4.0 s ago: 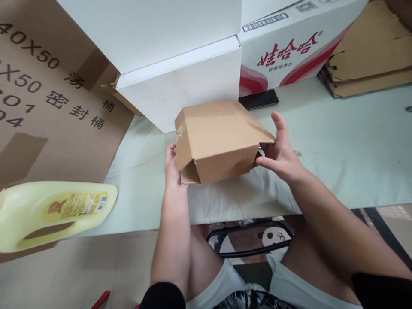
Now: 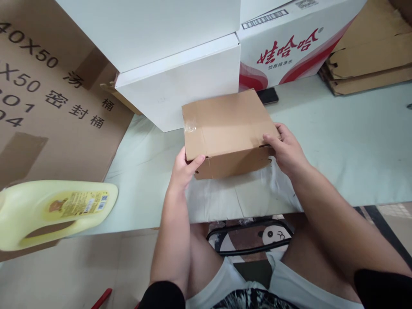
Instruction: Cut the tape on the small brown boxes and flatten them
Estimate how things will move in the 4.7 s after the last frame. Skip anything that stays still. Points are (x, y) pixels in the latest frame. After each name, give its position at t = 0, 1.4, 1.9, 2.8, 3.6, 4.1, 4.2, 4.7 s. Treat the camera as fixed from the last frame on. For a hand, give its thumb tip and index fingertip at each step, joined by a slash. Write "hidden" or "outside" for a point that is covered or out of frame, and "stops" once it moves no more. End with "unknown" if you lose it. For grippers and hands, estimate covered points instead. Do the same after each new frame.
small brown cardboard box: (230, 133) (196, 109) (361, 129) (359, 41) stops
small brown cardboard box: (121, 97) (121, 97) (121, 97) (121, 97) (114, 91) (97, 128) (108, 145) (183, 165)
left hand: (206, 155)/(199, 145) (180, 140)/(170, 132) (215, 157)/(215, 155) (203, 155)/(204, 156) (159, 157)/(161, 159) (87, 176)/(92, 182) (56, 188)/(63, 196) (165, 150)/(159, 142)
right hand: (260, 134)/(263, 129) (281, 165)/(259, 156) (337, 178)/(343, 175) (267, 141)/(267, 137) (101, 112)/(107, 108) (123, 142)/(125, 150) (135, 149)/(133, 158) (216, 217)/(204, 226)

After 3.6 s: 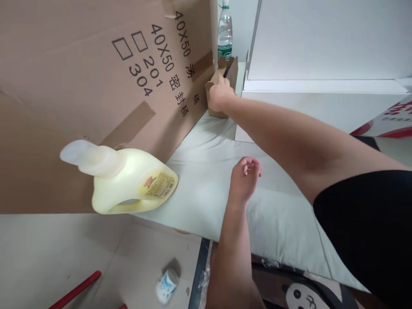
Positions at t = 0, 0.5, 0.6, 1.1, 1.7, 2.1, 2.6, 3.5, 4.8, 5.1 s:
small brown cardboard box: (222, 86) (209, 115) (215, 134) (337, 192) (372, 190) (375, 182) (386, 223) (362, 212) (366, 165) (377, 185)
left hand: (259, 163)/(260, 166) (226, 163)/(227, 170) (221, 167)/(221, 178) (308, 165)/(297, 153) (352, 190)/(321, 154) (331, 180)/(312, 142) (303, 172)/(291, 148) (327, 170)/(306, 149) unknown
right hand: (203, 100)/(206, 98) (228, 136)/(219, 143) (248, 149)/(233, 155) outside/(399, 288) outside/(396, 241) outside outside (384, 258)/(361, 217) (403, 229)/outside outside

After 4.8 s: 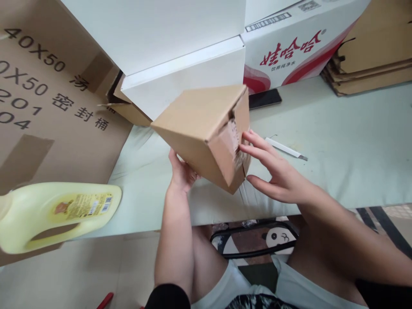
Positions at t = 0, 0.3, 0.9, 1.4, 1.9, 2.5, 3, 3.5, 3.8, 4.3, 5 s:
small brown cardboard box: (206, 136) (233, 146) (234, 162) (238, 161) (238, 160) (244, 162) (239, 163) (239, 163) (239, 164) (246, 163) (223, 159)
white utility knife: (286, 149) (286, 149) (286, 149) (286, 149) (273, 131) (346, 157) (272, 166) (265, 169) (272, 173) (334, 168) (266, 149)
right hand: (250, 175)/(236, 146) (257, 169)/(248, 133) (247, 167)/(231, 150) (266, 144)/(258, 132) (275, 137)/(270, 129) (349, 134)/(299, 136) (253, 158)/(250, 156) (249, 163)/(245, 163) (255, 168)/(254, 171) (302, 150)/(292, 157) (270, 145)/(266, 137)

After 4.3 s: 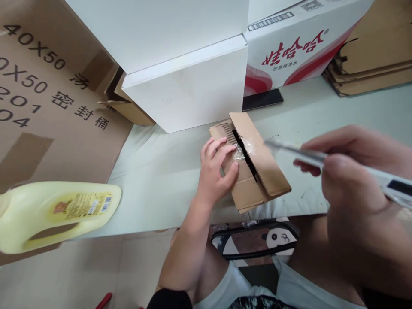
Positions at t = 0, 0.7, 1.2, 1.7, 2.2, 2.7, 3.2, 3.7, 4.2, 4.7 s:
small brown cardboard box: (248, 163) (224, 159) (218, 146) (229, 155) (214, 153) (213, 143) (219, 156) (210, 148) (222, 135) (208, 140)
white utility knife: (341, 167) (267, 149) (299, 137) stops
left hand: (237, 162)/(237, 149) (205, 160)/(196, 153) (196, 161)/(186, 154) (198, 155)/(178, 137) (181, 149)/(180, 146) (163, 151)/(164, 145) unknown
right hand: (307, 149)/(296, 156) (271, 145)/(267, 137) (243, 181)/(235, 147) (256, 165)/(234, 154) (256, 180)/(249, 144) (275, 134)/(269, 118) (263, 166)/(251, 125) (267, 139)/(283, 112) (241, 162)/(266, 124) (249, 171)/(239, 150)

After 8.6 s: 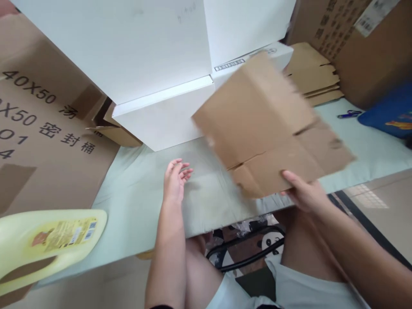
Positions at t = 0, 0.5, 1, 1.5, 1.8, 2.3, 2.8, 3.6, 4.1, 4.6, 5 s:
small brown cardboard box: (270, 129) (377, 32) (263, 97) stops
small brown cardboard box: (113, 125) (113, 125) (113, 125) (113, 125) (111, 126) (119, 179) (175, 191) (184, 168) (189, 166) (194, 176) (194, 173)
left hand: (183, 163)/(181, 162) (195, 163)/(192, 164) (178, 165)/(178, 167) (135, 178)/(139, 180) (127, 181)/(131, 184) (40, 230)/(53, 238) (168, 165)/(145, 151) (160, 172)/(141, 155) (168, 161)/(146, 149) (179, 163)/(163, 147) (183, 160)/(182, 153)
right hand: (281, 171)/(282, 169) (340, 71)/(338, 72) (252, 151)/(252, 154) (136, 162)/(133, 159) (114, 147)/(112, 143) (155, 189)/(153, 192) (208, 235)/(213, 239) (217, 180)/(206, 173) (219, 184)/(205, 177) (220, 189)/(205, 180) (217, 191)/(207, 181)

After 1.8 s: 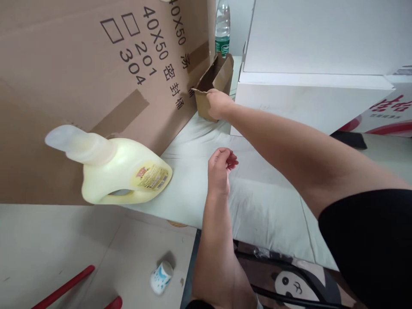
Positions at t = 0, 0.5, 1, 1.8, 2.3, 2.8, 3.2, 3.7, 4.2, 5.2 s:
small brown cardboard box: (214, 86) (224, 145) (315, 197) (314, 171) (312, 170) (318, 185) (309, 181) (292, 175) (347, 184) (332, 190)
left hand: (229, 150)/(229, 155) (186, 167)/(185, 180) (301, 159)/(272, 130) (286, 162)/(259, 131) (294, 153)/(262, 127) (302, 161)/(276, 133) (294, 157)/(285, 148) (260, 146)/(259, 138) unknown
right hand: (208, 109)/(205, 104) (265, 176)/(252, 177) (382, 286)/(365, 287) (356, 207)/(353, 193) (345, 211)/(340, 195) (354, 219)/(359, 203) (347, 220)/(345, 203) (338, 211)/(338, 180) (390, 212)/(410, 184) (357, 192)/(364, 162)

